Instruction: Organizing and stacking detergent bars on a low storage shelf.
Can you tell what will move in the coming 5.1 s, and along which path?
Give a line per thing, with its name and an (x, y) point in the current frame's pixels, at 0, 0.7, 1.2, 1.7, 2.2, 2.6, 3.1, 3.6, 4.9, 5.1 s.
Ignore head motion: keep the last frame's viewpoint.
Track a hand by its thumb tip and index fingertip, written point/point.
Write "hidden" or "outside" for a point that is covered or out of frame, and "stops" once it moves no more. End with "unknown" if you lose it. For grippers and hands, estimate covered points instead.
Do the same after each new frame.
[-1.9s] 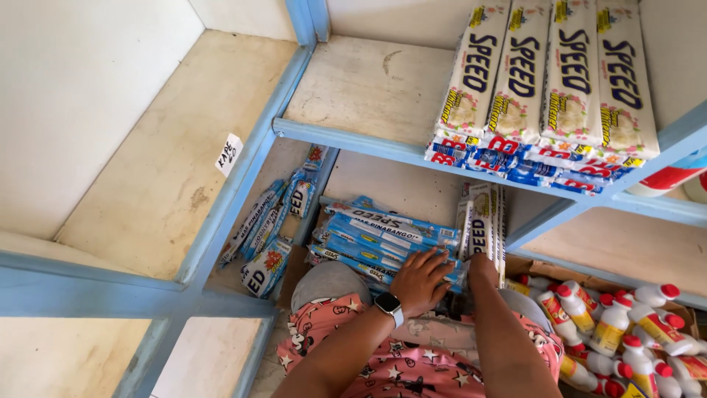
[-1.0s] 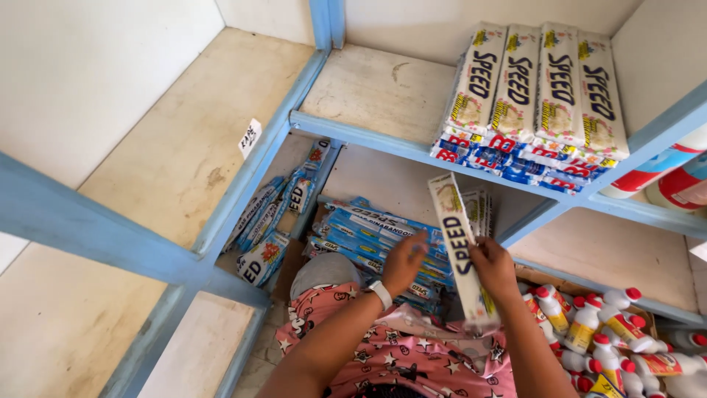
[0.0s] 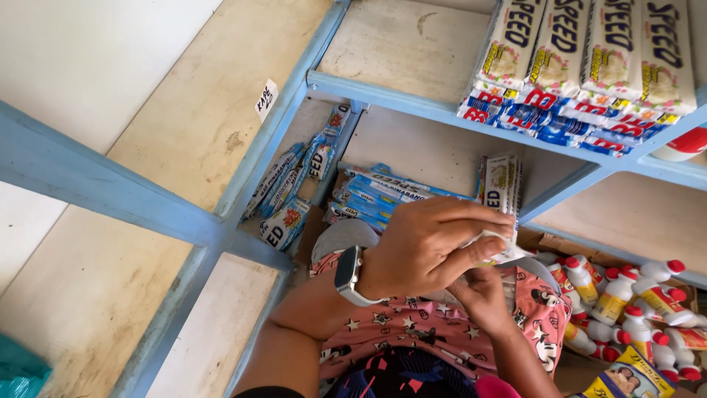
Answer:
white Speed detergent bar: (488, 252) (476, 254) (466, 272) (537, 300) (493, 246) (541, 90) (547, 112) (572, 72) (579, 9) (577, 7)
left hand: (500, 251)/(502, 238) (496, 259)/(521, 243) (487, 230)/(494, 202) (437, 282)/(435, 275) (441, 316)/(457, 294) (486, 217)/(503, 187) (497, 186)/(515, 165) (519, 121)/(514, 55) (540, 56)/(559, 50) (530, 66)/(558, 51)
right hand: (449, 277)/(447, 261) (466, 272)/(463, 253) (461, 272)/(465, 258) (480, 285)/(479, 273) (488, 300)/(473, 286) (534, 240)/(555, 235) (543, 216)/(538, 196) (580, 139)/(593, 123) (589, 82)/(597, 83) (593, 85)/(597, 83)

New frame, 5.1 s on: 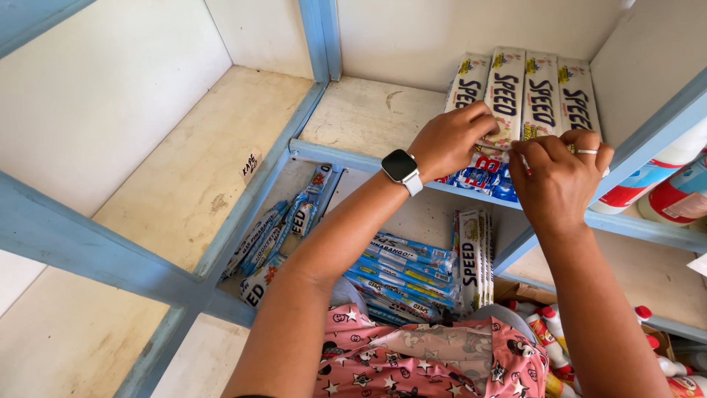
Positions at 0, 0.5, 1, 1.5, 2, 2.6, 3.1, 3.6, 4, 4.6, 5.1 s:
white Speed detergent bar: (470, 261) (470, 261) (470, 261) (470, 261) (470, 261) (470, 261) (470, 261) (468, 262) (467, 261) (464, 259) (405, 255)
pink Mickey Mouse print cloth: (425, 359) (425, 359) (425, 359) (425, 359) (425, 359) (426, 369) (415, 357) (406, 368) stops
left hand: (472, 141)/(491, 130) (498, 145)/(493, 115) (496, 149)/(500, 118) (502, 185)/(514, 146) (403, 280)/(406, 258) (301, 335)/(300, 326) (334, 292)/(331, 275) (355, 287)/(351, 279) (354, 287)/(350, 283) (354, 291)/(350, 288) (333, 238)/(331, 218)
right hand: (523, 157)/(524, 155) (514, 156)/(523, 148) (515, 159)/(520, 159) (481, 190)/(514, 159) (511, 301)/(517, 278) (560, 353)/(552, 356) (536, 326)/(544, 330) (465, 287)/(485, 282) (466, 281)/(483, 278) (460, 269)/(469, 258) (436, 269)/(431, 251)

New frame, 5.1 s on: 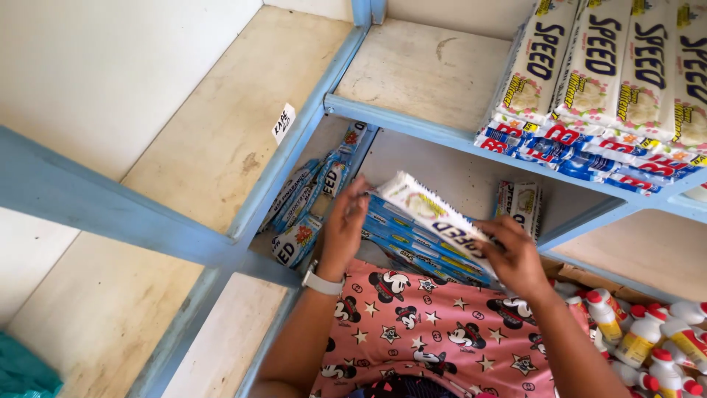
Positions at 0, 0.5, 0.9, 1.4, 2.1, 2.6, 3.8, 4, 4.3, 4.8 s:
white Speed detergent bar: (447, 229) (456, 270) (507, 277) (493, 276) (468, 286) (491, 318) (512, 92) (525, 95) (521, 103) (530, 84)
left hand: (370, 208)/(367, 186) (424, 216)/(418, 213) (532, 275)/(519, 259) (505, 308)/(528, 300) (487, 248)/(485, 210) (405, 301)/(405, 294) (471, 209)/(484, 183) (480, 184)/(495, 156) (493, 157)/(486, 112) (500, 132)/(495, 83)
right hand: (480, 245)/(476, 225) (472, 282)/(474, 264) (459, 289)/(466, 273) (468, 286)/(462, 277) (456, 286)/(461, 276) (454, 320)/(454, 298) (485, 251)/(515, 225) (504, 222)/(531, 198) (512, 196)/(534, 168) (524, 147)/(527, 132)

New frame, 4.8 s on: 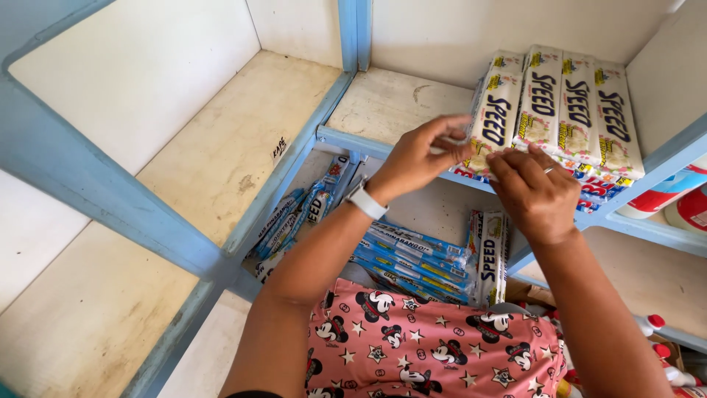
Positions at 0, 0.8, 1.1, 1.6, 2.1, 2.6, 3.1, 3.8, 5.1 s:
white Speed detergent bar: (495, 122) (506, 91) (507, 90) (502, 93) (507, 89) stops
white Speed detergent bar: (489, 260) (489, 260) (489, 260) (489, 260) (489, 260) (489, 260) (489, 260) (490, 260) (407, 280)
left hand: (473, 159)/(468, 120) (480, 130)/(488, 128) (478, 130)/(487, 125) (482, 153)/(505, 134) (489, 154)/(505, 129) (506, 313)/(524, 297) (467, 301)/(477, 289) (426, 332)/(432, 326) (405, 236)/(408, 236)
right hand: (492, 171)/(494, 157) (502, 151)/(510, 131) (508, 141)/(509, 130) (527, 295)/(525, 263) unknown

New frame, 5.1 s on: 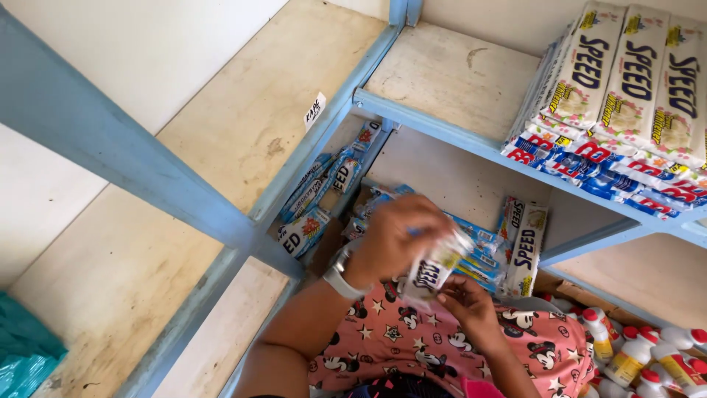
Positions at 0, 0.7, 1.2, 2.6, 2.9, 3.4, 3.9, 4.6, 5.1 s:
white Speed detergent bar: (435, 269) (502, 310) (462, 312) (612, 188) outside outside outside outside outside
left hand: (443, 228)/(446, 227) (537, 316)/(541, 296) (494, 290)/(514, 270) (531, 280)/(539, 270) (643, 258)/(653, 255) (697, 205)/(691, 219) outside (699, 131)/outside (691, 137)/outside
right hand: (442, 297)/(443, 284) (451, 313)/(451, 288) (444, 306)/(438, 297) (552, 319)/(557, 319) (666, 288)/(674, 286) outside outside outside outside

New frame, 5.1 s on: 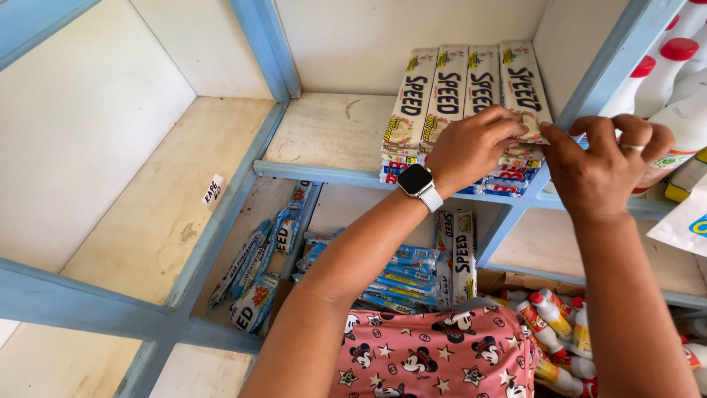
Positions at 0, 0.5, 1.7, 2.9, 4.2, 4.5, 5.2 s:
white Speed detergent bar: (524, 93) (525, 97) (510, 114) stops
white Speed detergent bar: (463, 254) (463, 254) (461, 259) (369, 323) (397, 354) (379, 372) (389, 350)
left hand: (505, 143)/(525, 134) (502, 149)/(521, 143) (407, 297)/(406, 275) (345, 275)/(352, 273) (340, 311)/(339, 298) (352, 334)/(349, 319) (382, 338)/(383, 322)
right hand: (558, 146)/(552, 138) (549, 158)/(550, 152) (460, 288)/(471, 290) (381, 373)/(380, 349) (393, 386)/(387, 372) (392, 390)/(386, 377) (391, 377)/(384, 373)

